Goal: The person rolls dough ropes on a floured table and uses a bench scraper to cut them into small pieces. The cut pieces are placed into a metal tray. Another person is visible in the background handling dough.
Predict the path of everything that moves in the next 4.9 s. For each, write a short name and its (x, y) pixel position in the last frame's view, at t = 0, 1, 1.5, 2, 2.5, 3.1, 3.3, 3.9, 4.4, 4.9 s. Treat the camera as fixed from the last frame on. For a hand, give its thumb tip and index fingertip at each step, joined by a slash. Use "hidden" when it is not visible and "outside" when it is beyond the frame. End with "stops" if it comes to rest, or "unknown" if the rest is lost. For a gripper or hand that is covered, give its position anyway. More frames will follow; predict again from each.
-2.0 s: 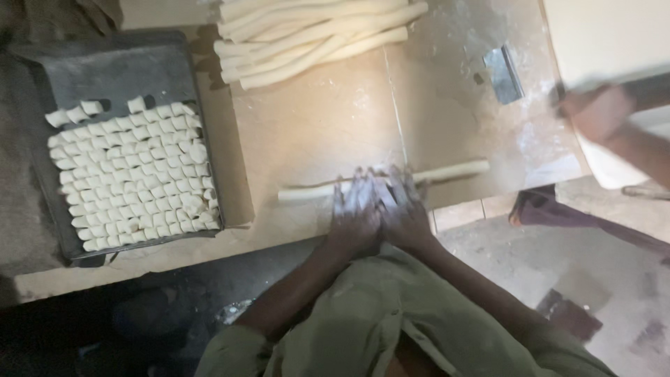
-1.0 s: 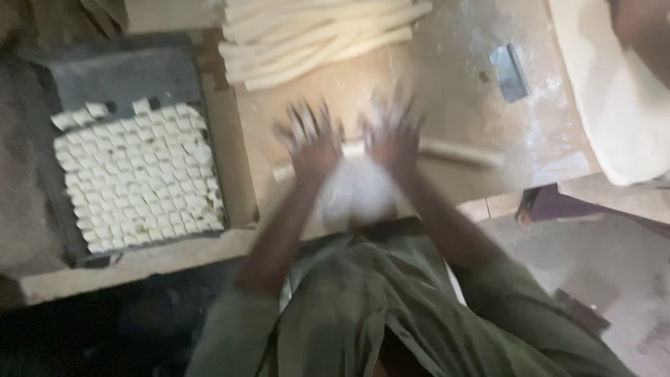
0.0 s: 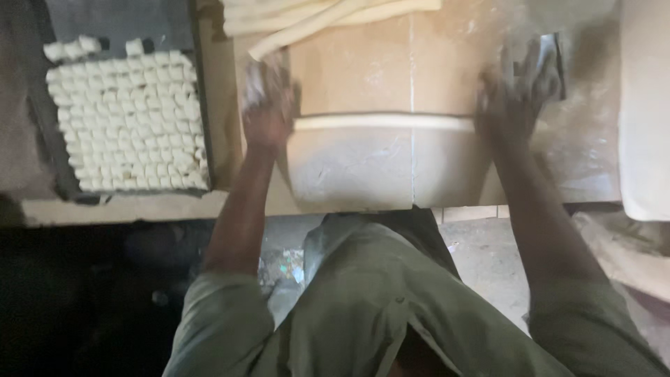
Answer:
long dough rope: (389, 121) (395, 155) (409, 178) (413, 176) (390, 124) (383, 191) (399, 192) (370, 168) (378, 166) (377, 180)
metal bench scraper: (551, 65) (551, 65) (551, 65) (551, 65) (551, 65) (551, 65) (544, 107) (539, 108) (544, 101) outside
left hand: (289, 94)/(270, 67) (363, 145)/(357, 115) (358, 175)/(348, 144) (330, 201)/(324, 172) (274, 98)/(263, 83) (324, 208)/(311, 181) (365, 206)/(360, 179) (308, 177)/(309, 157) (329, 177)/(323, 150) (338, 196)/(331, 168)
right hand: (483, 93)/(498, 68) (509, 143)/(522, 112) (425, 148)/(454, 125) (466, 190)/(485, 160) (497, 107)/(524, 87) (461, 170)/(479, 148) (494, 116)/(515, 99) (492, 110)/(512, 111) (494, 110)/(513, 113) (636, 85)/(645, 82)

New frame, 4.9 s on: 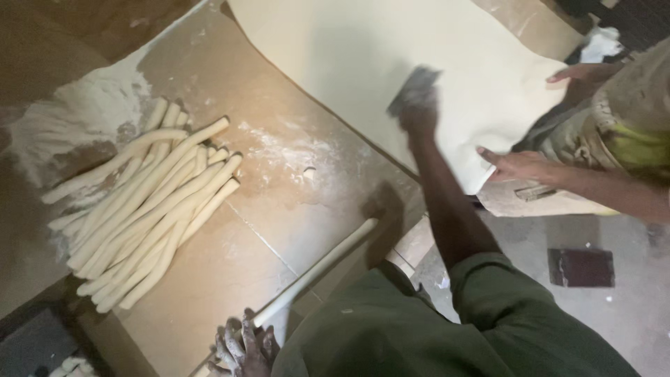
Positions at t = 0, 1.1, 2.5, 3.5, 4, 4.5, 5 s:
long dough rope: (296, 288) (270, 307) (242, 324) (242, 329) (233, 330) (235, 325) (226, 330)
metal bench scraper: (414, 90) outside (209, 348) (261, 316) (273, 302) (297, 280) (307, 270)
left hand: (273, 329)/(249, 313) (231, 317)/(223, 310) (267, 291)/(253, 273) (294, 282)/(281, 262) (303, 271)/(291, 249) (319, 259)/(306, 237) (332, 249)/(320, 226)
right hand: (406, 98)/(411, 90) (252, 317)/(238, 297) (287, 278)/(281, 243) (317, 268)/(307, 250) (329, 259)/(325, 246) (339, 244)/(337, 231) (352, 241)/(351, 234)

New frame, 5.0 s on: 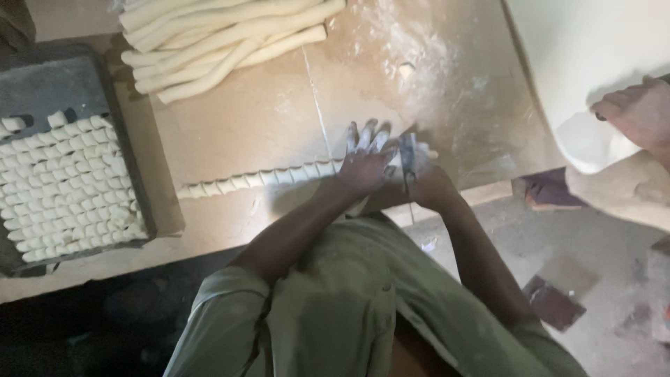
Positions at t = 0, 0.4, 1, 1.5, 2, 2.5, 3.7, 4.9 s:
long dough rope: (309, 171) (311, 172) (329, 161) (329, 161) (329, 161) (329, 161) (3, 120) (315, 156)
metal bench scraper: (407, 160) (434, 154) (466, 128) stops
small dough lump: (405, 70) (405, 70) (405, 70) (438, 62) hidden hidden (323, 99) (323, 99)
left hand: (396, 173)/(396, 145) (405, 173)/(406, 138) (442, 139)/(448, 127) (415, 105)/(426, 85) (382, 91)/(392, 68) (246, 143)/(236, 121) (104, 126)/(93, 103) (339, 157)/(337, 131)
right hand: (414, 178)/(413, 171) (431, 173)/(437, 144) (459, 136)/(459, 130) (440, 101)/(437, 89) (412, 95)/(411, 67) (393, 68)/(407, 25) (147, 127)/(139, 99) (351, 153)/(345, 139)

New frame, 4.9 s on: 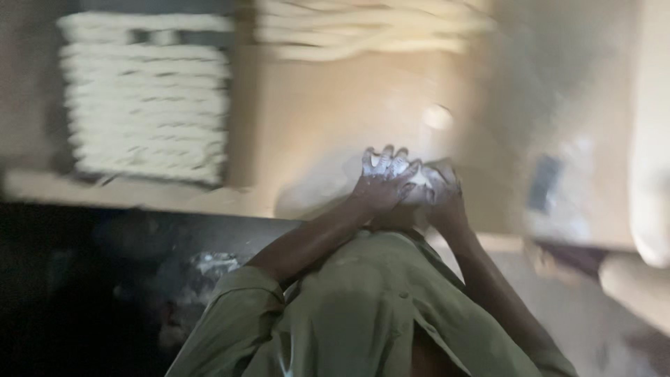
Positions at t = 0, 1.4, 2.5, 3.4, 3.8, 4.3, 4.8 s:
metal bench scraper: (543, 183) (543, 183) (543, 183) (543, 183) (543, 183) (551, 173) (612, 78)
long dough rope: hidden hidden hidden hidden hidden (369, 65) (362, 111)
small dough lump: (438, 117) (438, 117) (465, 126) (220, 115) (166, 68) stops
left hand: (410, 186)/(416, 161) (175, 63)/(188, 61) (284, 190)/(291, 184) (243, 129)/(246, 121) (360, 77)/(363, 37) (409, 73)/(404, 38) (384, 164)/(384, 134)
right hand: (426, 187)/(423, 171) (274, 104)/(274, 93) (438, 145)/(438, 127) (350, 74)/(357, 54) (426, 107)/(445, 71) (484, 164)/(517, 150) (421, 109)/(437, 72)

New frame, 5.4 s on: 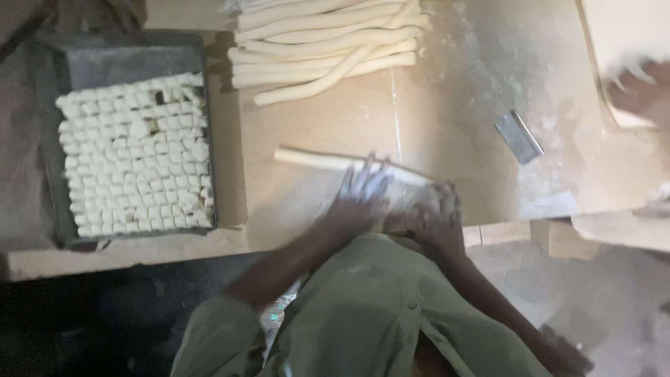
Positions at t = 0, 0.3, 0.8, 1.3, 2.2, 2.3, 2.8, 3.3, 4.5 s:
long dough rope: (361, 168) (356, 163) (347, 179) (368, 133) (389, 131) (394, 156) (395, 140) (372, 184) (383, 155)
left hand: (389, 197)/(393, 167) (400, 160)/(397, 129) (358, 199)/(355, 164) (358, 100)/(349, 68) (341, 124)/(338, 88) (348, 170)/(346, 137) (316, 121)/(295, 95) (320, 206)/(300, 183) (347, 147)/(335, 117)
right hand: (412, 208)/(421, 189) (401, 159)/(415, 133) (375, 193)/(377, 162) (364, 92)/(376, 70) (409, 104)/(424, 79) (417, 152)/(428, 125) (443, 111)/(458, 88) (429, 200)/(445, 178) (459, 142)/(477, 118)

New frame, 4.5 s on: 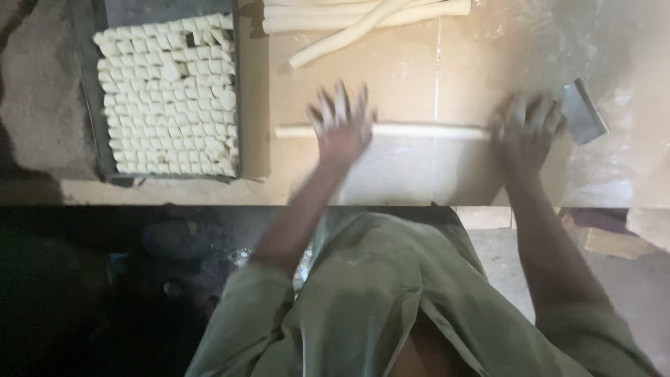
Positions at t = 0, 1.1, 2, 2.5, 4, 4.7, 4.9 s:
metal bench scraper: (583, 112) (444, 173) (320, 177) (375, 160) (454, 155) (462, 161) (462, 158)
long dough rope: (410, 130) (436, 160) (422, 166) (430, 158) (388, 152) (362, 151) (356, 147)
left hand: (372, 120)/(361, 86) (326, 162)/(324, 146) (345, 172)/(341, 147) (366, 166)/(364, 140) (408, 160)/(411, 133) (423, 164)/(425, 140) (430, 166)/(432, 140)
right hand: (496, 119)/(520, 94) (441, 180)/(435, 165) (371, 170)/(363, 135) (393, 166)/(393, 129) (436, 168)/(435, 149) (448, 177)/(455, 154) (451, 172)/(459, 142)

